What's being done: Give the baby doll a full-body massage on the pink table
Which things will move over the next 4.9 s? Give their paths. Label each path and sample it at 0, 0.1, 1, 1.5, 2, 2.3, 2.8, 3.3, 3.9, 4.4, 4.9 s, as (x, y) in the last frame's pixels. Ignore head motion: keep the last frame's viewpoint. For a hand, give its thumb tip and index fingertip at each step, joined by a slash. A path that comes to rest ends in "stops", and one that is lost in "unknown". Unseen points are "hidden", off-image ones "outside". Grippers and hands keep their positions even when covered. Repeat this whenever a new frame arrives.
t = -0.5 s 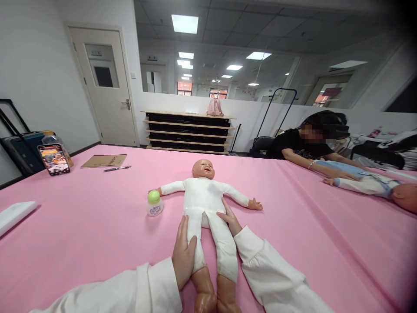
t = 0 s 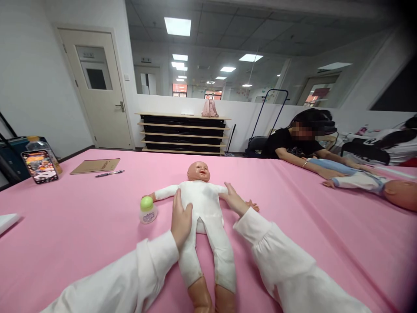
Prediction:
small lotion bottle with green cap: (147, 210) (147, 210) (147, 210) (149, 207) (158, 205) (150, 204) stops
left hand: (188, 203)/(178, 189) (193, 180)/(185, 171) (196, 167)/(190, 161) (153, 204)/(144, 185) (162, 203)/(165, 191) (154, 199)/(150, 188) (219, 235)/(215, 193) (218, 188)/(215, 170) (196, 167)/(191, 162) stops
right hand: (218, 193)/(222, 181) (215, 172)/(218, 166) (206, 162)/(205, 159) (168, 196)/(160, 201) (171, 193)/(159, 199) (184, 191)/(170, 196) (199, 182)/(177, 182) (197, 182)/(193, 169) (201, 167)/(201, 162) stops

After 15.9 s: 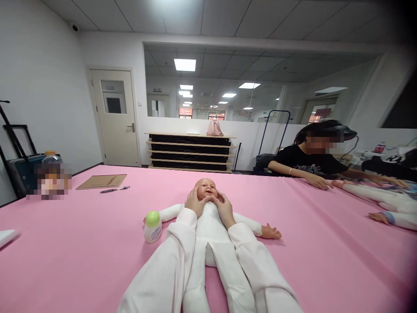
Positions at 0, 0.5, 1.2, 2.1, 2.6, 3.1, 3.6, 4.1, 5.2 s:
left hand: (209, 197)/(198, 187) (209, 197)/(198, 186) (208, 196)/(198, 186) (203, 194)/(198, 186) (204, 196)/(197, 186) (208, 197)/(197, 186) (208, 196)/(197, 186) (207, 196)/(197, 186) (199, 194)/(198, 186)

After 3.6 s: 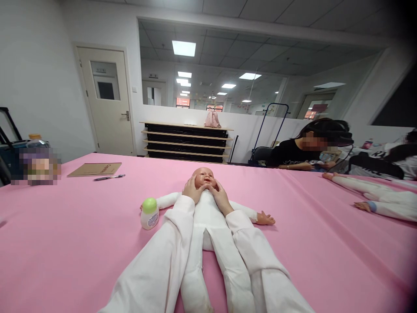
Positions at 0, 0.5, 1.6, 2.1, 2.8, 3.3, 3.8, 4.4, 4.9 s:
small lotion bottle with green cap: (150, 214) (150, 214) (150, 214) (150, 214) (150, 214) (152, 211) (154, 208) (180, 222) (161, 214)
left hand: (206, 185)/(195, 175) (205, 184)/(195, 175) (197, 182)/(196, 175) (206, 185)/(196, 176) (193, 195)/(193, 188) (161, 214)/(156, 195) (161, 209)/(147, 193) (183, 223)/(193, 217) (172, 216)/(168, 198)
right hand: (208, 184)/(212, 178) (210, 183)/(212, 178) (214, 183)/(212, 178) (210, 184)/(212, 178) (214, 191)/(213, 181) (192, 215)/(183, 207) (196, 211)/(182, 210) (199, 206)/(180, 209) (200, 207)/(180, 211)

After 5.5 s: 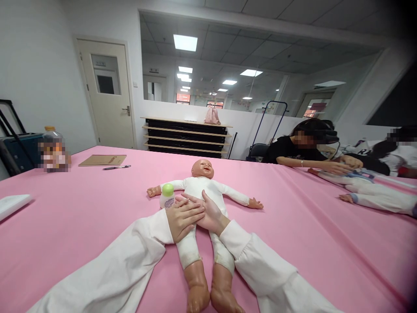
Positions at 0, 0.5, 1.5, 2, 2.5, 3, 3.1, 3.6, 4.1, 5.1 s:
left hand: (194, 225)/(205, 214) (194, 224)/(205, 214) (193, 221)/(202, 215) (192, 221)/(202, 215) (192, 220)/(205, 210) (192, 221)/(205, 212) (192, 221)/(204, 212) (192, 222)/(204, 214) (191, 220)/(202, 212) (217, 205)/(222, 208)
right hand: (200, 189)/(180, 195) (200, 189)/(181, 195) (200, 188)/(181, 195) (198, 190)/(181, 195) (197, 191)/(180, 195) (196, 192)/(180, 195) (196, 192)/(180, 196) (196, 191)/(180, 195) (193, 193)/(180, 197) (193, 189)/(189, 189)

